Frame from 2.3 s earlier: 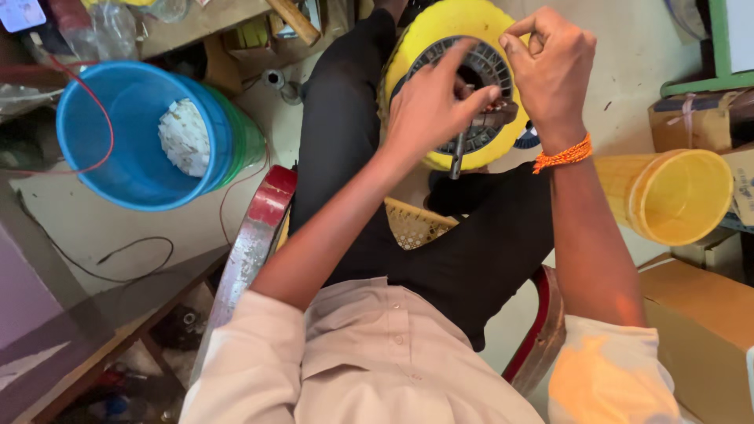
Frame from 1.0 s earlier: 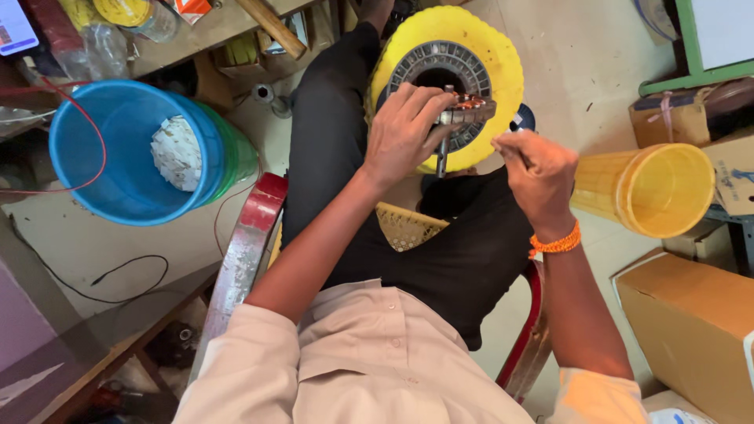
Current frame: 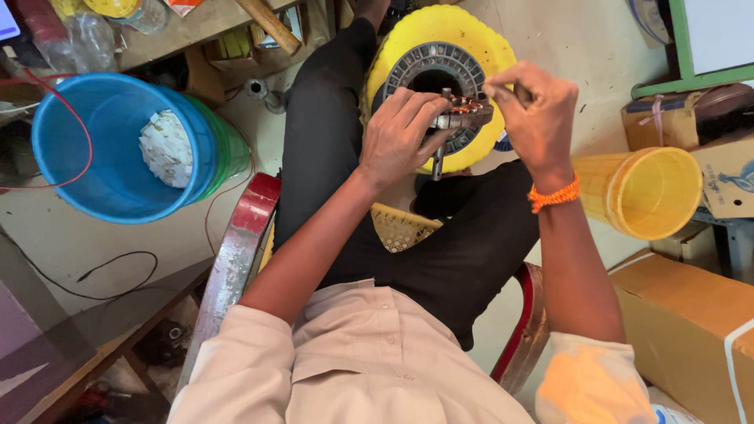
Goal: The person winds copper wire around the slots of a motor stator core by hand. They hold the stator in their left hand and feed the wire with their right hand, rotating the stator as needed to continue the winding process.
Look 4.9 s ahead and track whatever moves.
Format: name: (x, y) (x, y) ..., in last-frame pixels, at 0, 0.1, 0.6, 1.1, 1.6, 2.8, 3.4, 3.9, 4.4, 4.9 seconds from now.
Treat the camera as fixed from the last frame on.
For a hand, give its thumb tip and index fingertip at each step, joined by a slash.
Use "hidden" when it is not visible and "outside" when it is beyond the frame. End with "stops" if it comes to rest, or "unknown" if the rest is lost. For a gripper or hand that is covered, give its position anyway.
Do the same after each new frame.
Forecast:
thin copper wire: (484, 91) (477, 77) (462, 82) (453, 117) (436, 151) (480, 63) (463, 90) (441, 156) (496, 144) (483, 130)
left hand: (450, 131)/(445, 103) (456, 132)/(447, 101) (457, 95)/(464, 88) (442, 105)/(453, 93) (437, 106)/(448, 96) (453, 134)/(446, 104) (449, 104)/(457, 96) (453, 106)/(455, 96) (451, 138)/(451, 112) (448, 135)/(446, 108)
right hand: (489, 87)/(494, 83) (481, 74)/(483, 70) (470, 77)/(469, 71) (460, 120)/(463, 117) (440, 155)/(442, 151) (486, 57)/(494, 56) (472, 87)/(476, 82) (439, 158)/(443, 157) (501, 146)/(508, 147) (489, 124)/(498, 126)

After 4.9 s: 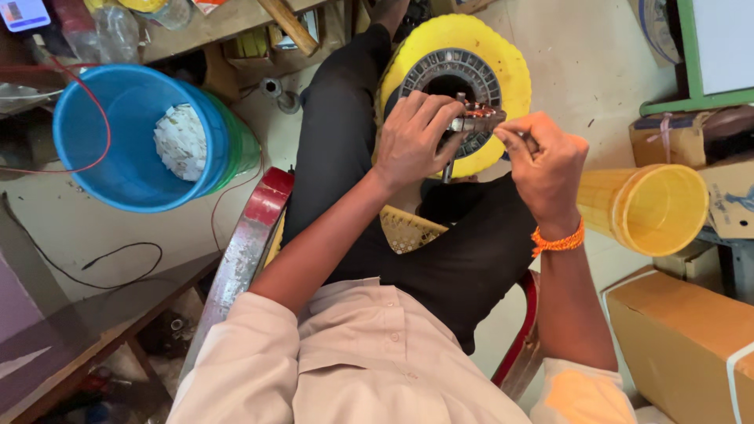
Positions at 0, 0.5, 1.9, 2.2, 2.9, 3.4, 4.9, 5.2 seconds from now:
metal stator core with shaft and copper coils: (464, 121) (477, 121) (462, 128) (467, 133) (471, 126) (459, 118) (503, 103) (503, 103)
thin copper wire: (495, 130) (485, 70) (502, 156) (497, 124) (500, 75) (477, 71) (457, 160) (478, 139)
left hand: (459, 134)/(459, 107) (474, 139)/(461, 104) (466, 135)/(466, 106) (462, 138)/(464, 108) (468, 141)/(464, 108) (478, 100)/(482, 101) (526, 30)/(528, 10) outside
right hand: (500, 124)/(510, 126) (490, 66)/(501, 67) (505, 157)/(509, 156) (500, 123)/(511, 124) (503, 70)/(515, 74) (481, 63)/(493, 64) (456, 164)/(455, 163) (476, 144)/(478, 139)

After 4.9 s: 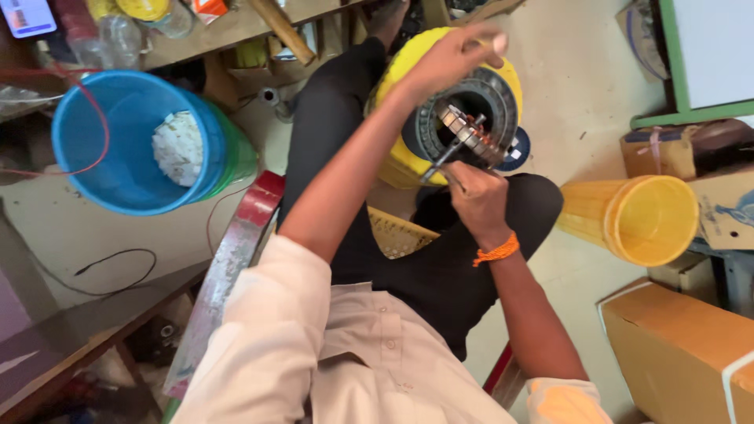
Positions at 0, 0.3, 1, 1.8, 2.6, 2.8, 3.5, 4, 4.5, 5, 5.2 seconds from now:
metal stator core with shaft and copper coils: (471, 134) (471, 134) (471, 134) (470, 133) (459, 138) (461, 131) (455, 125) (444, 125) (444, 131) (453, 139) (453, 136)
thin copper wire: (445, 166) (465, 146) (430, 162) (452, 167) (478, 109) (466, 95) (466, 75) (448, 141) (448, 178) (487, 139) (491, 112)
yellow plastic stool: (424, 52) (424, 52) (410, 58) (394, 68) stops
left hand: (509, 40)/(512, 22) outside (409, 32)/(396, 2) (444, 142)/(460, 108) (444, 142)/(452, 122) (446, 142)/(455, 120) (468, 106)/(476, 99) (451, 117)/(460, 110) (457, 153)/(458, 114) (450, 148)/(453, 119) (449, 147)/(455, 119)
right hand: (444, 171)/(443, 169) (464, 151)/(465, 146) (435, 169)/(432, 162) (457, 172)/(457, 170) (483, 106)/(492, 107) (467, 90)/(479, 93) (469, 68)/(480, 71) (449, 142)/(459, 139) (451, 181)/(454, 176) (492, 138)/(499, 139) (493, 107)/(502, 108)

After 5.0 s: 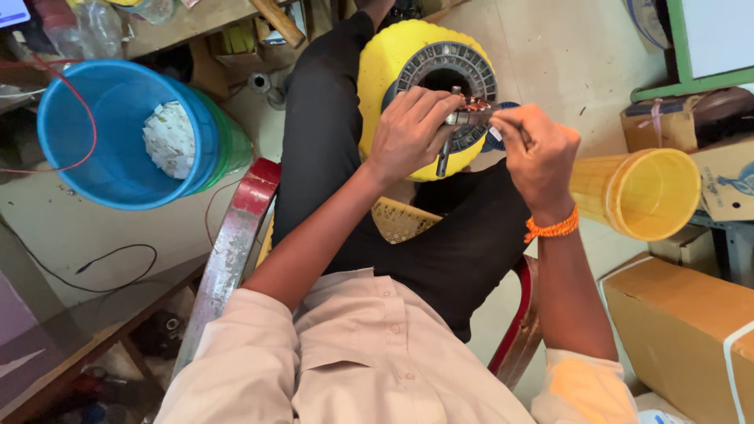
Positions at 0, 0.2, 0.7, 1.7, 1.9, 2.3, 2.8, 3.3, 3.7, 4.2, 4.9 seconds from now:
thin copper wire: (491, 118) (494, 89) (471, 59) (458, 155) (493, 149) (490, 100) (492, 104) (480, 90) (492, 91) (469, 53) (458, 123)
left hand: (453, 130)/(456, 99) (452, 128)/(458, 98) (474, 89)/(474, 71) (457, 138)/(464, 97) (457, 128)/(457, 96) (455, 127)/(453, 100) (453, 124)/(452, 96) (454, 124)/(451, 97) (455, 125)/(452, 97) (469, 90)/(457, 78) (455, 97)/(464, 87)
right hand: (496, 116)/(504, 118) (497, 84)/(506, 85) (477, 51)/(483, 49) (460, 159)/(461, 156) (496, 149)/(499, 146) (496, 97)/(501, 97) (498, 99)/(506, 99) (485, 83)/(493, 82) (496, 85)/(506, 85) (467, 47)/(480, 46) (460, 124)/(467, 123)

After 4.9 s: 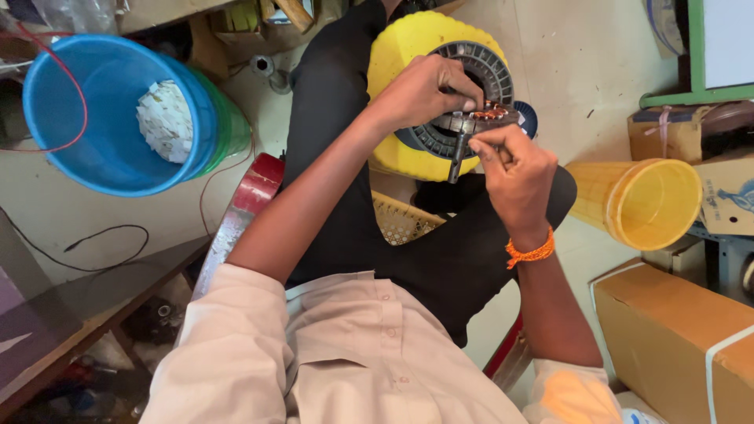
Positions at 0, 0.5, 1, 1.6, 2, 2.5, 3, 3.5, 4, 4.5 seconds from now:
thin copper wire: (471, 138) (459, 156) (481, 176) (515, 105) (509, 56) (493, 91) (458, 160) (518, 160) (500, 111) (502, 46)
left hand: (470, 109)/(480, 99) (468, 110)/(479, 100) (475, 140)/(487, 106) (470, 139)/(474, 114) (491, 137)/(477, 101) (473, 101)/(481, 91) (480, 102)/(486, 93) (471, 139)/(477, 108) (470, 137)/(474, 108) (466, 123)/(472, 96)
right hand: (474, 140)/(482, 140) (462, 160)/(465, 158) (487, 179)/(486, 176) (519, 100)/(527, 103) (513, 52)/(519, 57) (502, 85)/(508, 85) (459, 162)/(464, 160) (523, 159)/(531, 159) (508, 105)/(515, 111) (504, 39)/(513, 40)

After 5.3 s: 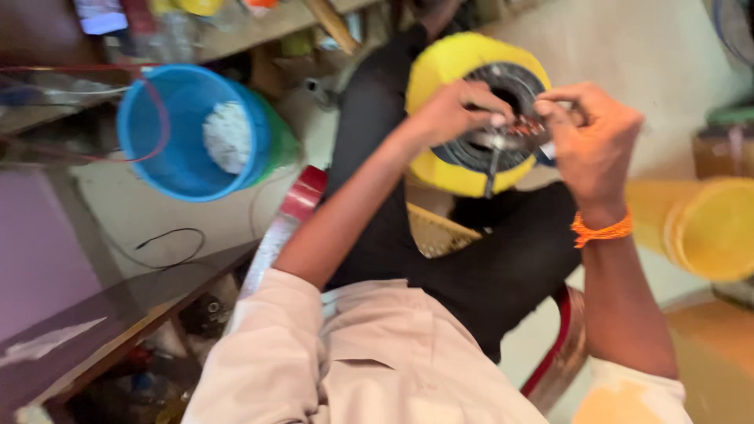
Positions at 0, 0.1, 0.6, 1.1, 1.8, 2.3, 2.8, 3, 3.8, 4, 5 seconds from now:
metal stator core with shaft and copper coils: (504, 137) (504, 138) (510, 137) (514, 144) (515, 141) (508, 140) (511, 142) (515, 143) (518, 144) (519, 147) (516, 140)
thin copper wire: (536, 107) (524, 133) (492, 176) (552, 169) (526, 100) (517, 147) (495, 176) (504, 178) (561, 115) (546, 100) (502, 175)
left hand: (504, 123)/(512, 117) (504, 123)/(511, 117) (511, 122)/(516, 115) (507, 157)/(513, 127) (523, 125)/(510, 87) (516, 129)/(525, 121) (510, 131)/(516, 126) (512, 163)/(519, 128) (510, 157)/(518, 133) (511, 160)/(527, 131) (516, 128)/(522, 120)
right hand: (548, 111)/(549, 109) (532, 134)/(539, 132) (497, 183)/(496, 181) (558, 171)/(562, 168) (536, 98)/(534, 90) (519, 149)/(527, 145) (500, 181)/(500, 178) (509, 186)/(509, 178) (565, 111)/(572, 108) (553, 95)/(558, 94) (505, 178)/(507, 174)

